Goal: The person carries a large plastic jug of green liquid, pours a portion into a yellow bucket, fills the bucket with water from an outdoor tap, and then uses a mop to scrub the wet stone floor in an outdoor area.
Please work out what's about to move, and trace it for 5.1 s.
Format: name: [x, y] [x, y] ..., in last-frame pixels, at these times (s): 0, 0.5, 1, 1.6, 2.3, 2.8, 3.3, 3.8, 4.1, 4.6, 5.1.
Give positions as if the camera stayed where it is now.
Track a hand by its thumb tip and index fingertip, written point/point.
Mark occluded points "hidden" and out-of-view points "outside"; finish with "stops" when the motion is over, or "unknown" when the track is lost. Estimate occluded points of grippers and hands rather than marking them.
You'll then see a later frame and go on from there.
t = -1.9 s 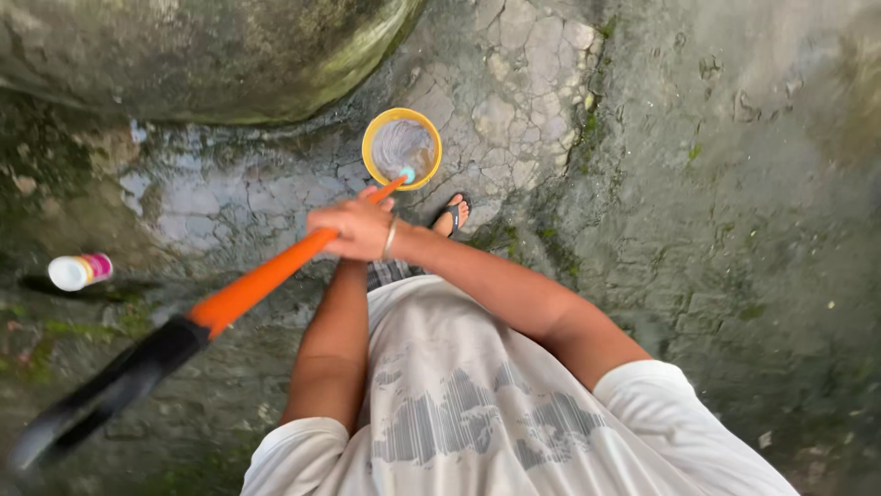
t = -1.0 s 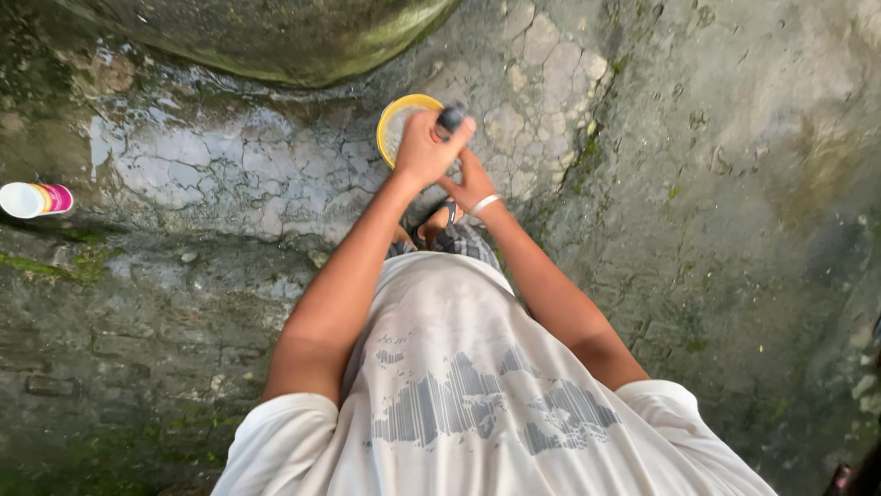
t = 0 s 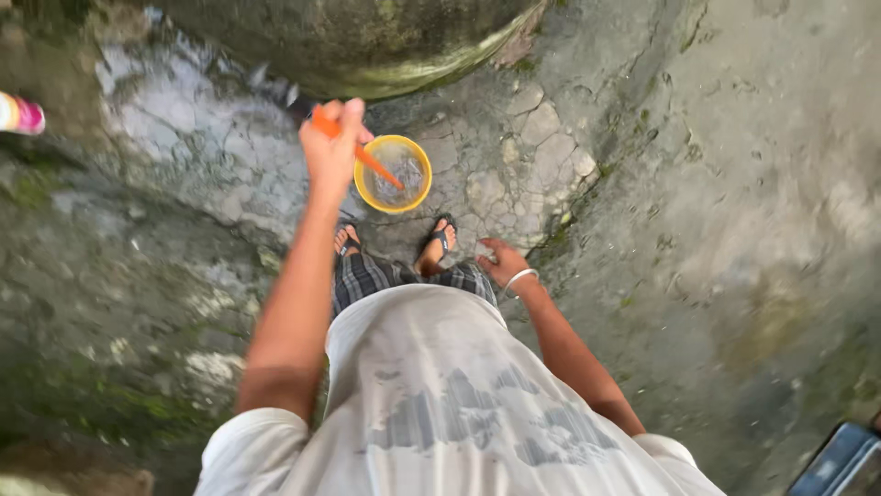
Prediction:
mop with orange handle: [352, 147] [228, 227] [262, 247] [371, 324] [441, 309] [457, 310] [447, 264] [455, 259] [447, 264] [390, 249] [358, 76]
left hand: [352, 100]/[352, 128] [64, 242]/[107, 242] [245, 215]/[250, 218] [384, 280]/[361, 283] [420, 306]/[428, 312] [453, 320]/[459, 330] [453, 283]/[459, 290] [455, 268]/[458, 275] [443, 273]/[438, 275] [388, 216]/[390, 217] [414, 192]/[415, 177]
right hand: [476, 258]/[479, 239] [486, 225]/[489, 207] [439, 218]/[441, 199] [492, 163]/[486, 149] [500, 202]/[493, 187] [496, 204]/[485, 191] [521, 173]/[514, 162] [513, 153]/[512, 152] [542, 170]/[556, 166] [474, 194]/[461, 179] [306, 107]/[312, 104]

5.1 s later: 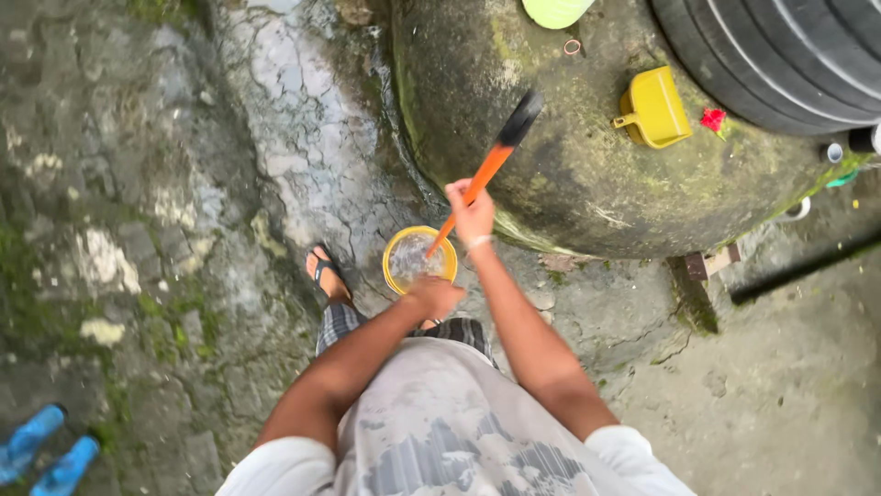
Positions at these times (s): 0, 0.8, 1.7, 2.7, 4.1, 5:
mop with orange handle: [475, 189] [446, 109] stops
left hand: [455, 303]/[463, 293] [296, 144]/[297, 134] outside outside [344, 101]/[331, 96] [407, 285]/[404, 286]
right hand: [451, 188]/[455, 189] [393, 165]/[394, 167] outside outside [226, 203]/[236, 214] [284, 323]/[284, 317]

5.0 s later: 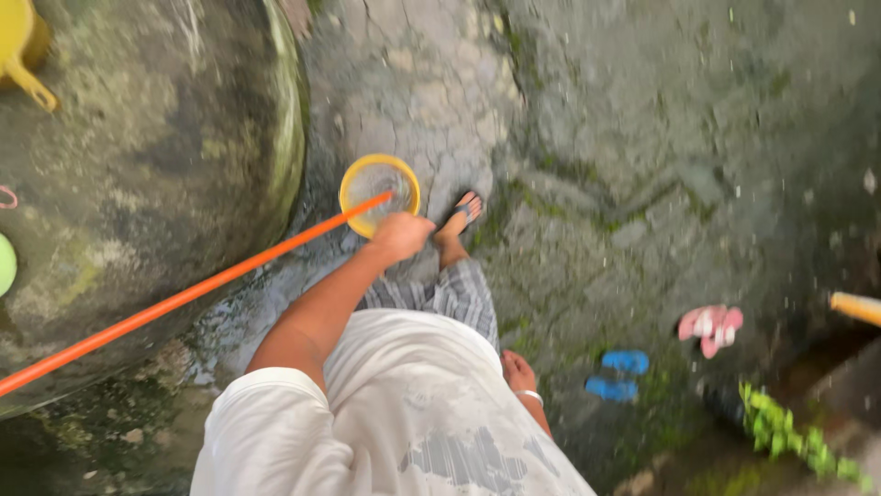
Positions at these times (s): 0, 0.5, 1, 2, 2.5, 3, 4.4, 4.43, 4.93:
mop with orange handle: [220, 281] [220, 281] [220, 281] [300, 289] [351, 274] [341, 240] [817, 222] [822, 228] [792, 361]
yellow bucket: [380, 196] [380, 196] [380, 196] [381, 203] [377, 195] [441, 203] [643, 355] [644, 356] [692, 376]
left hand: [423, 235]/[424, 233] [415, 157]/[404, 150] [343, 251]/[327, 250] [320, 261]/[318, 257] [347, 293]/[338, 284] [370, 225]/[362, 223] [781, 251]/[775, 248] [788, 255]/[781, 251] [788, 367]/[784, 363]
right hand: [500, 337]/[494, 334] [601, 185]/[598, 203] [507, 147]/[505, 153] [406, 220]/[419, 211] [401, 224]/[394, 230] [472, 199]/[468, 220] [675, 411]/[675, 396] [676, 411]/[675, 397] [722, 411]/[714, 400]

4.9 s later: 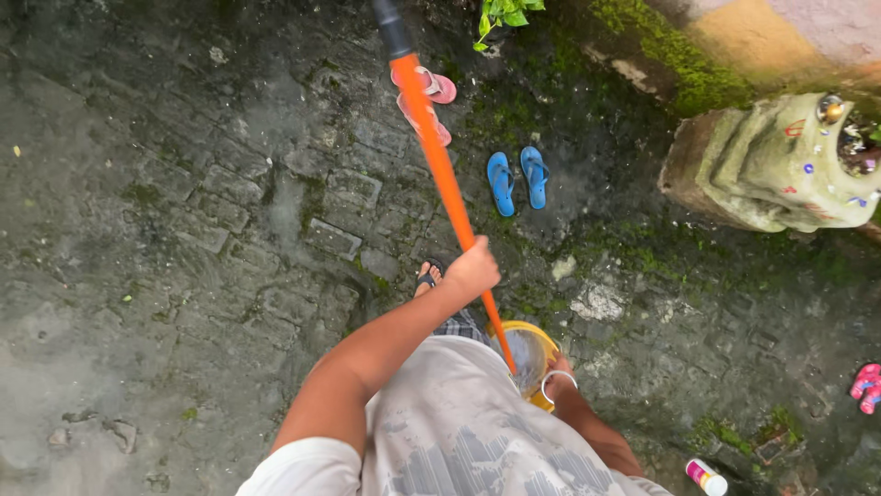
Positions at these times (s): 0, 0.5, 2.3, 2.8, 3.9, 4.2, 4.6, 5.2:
mop with orange handle: [461, 227] [427, 55] outside outside outside outside stops
yellow bucket: [526, 362] [492, 206] outside outside outside stops
left hand: [477, 277]/[474, 277] [446, 71]/[440, 69] outside outside unknown
right hand: [551, 330]/[543, 346] [497, 169]/[499, 191] outside outside outside outside outside outside

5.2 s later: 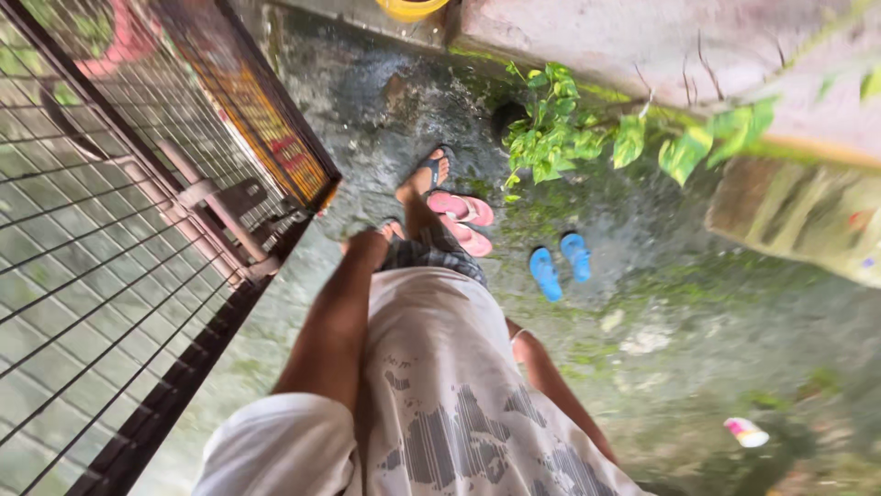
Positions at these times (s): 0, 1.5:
left hand: [387, 243]/[381, 232] [603, 420]/[632, 389]
right hand: [499, 286]/[507, 284] [611, 406]/[661, 389]

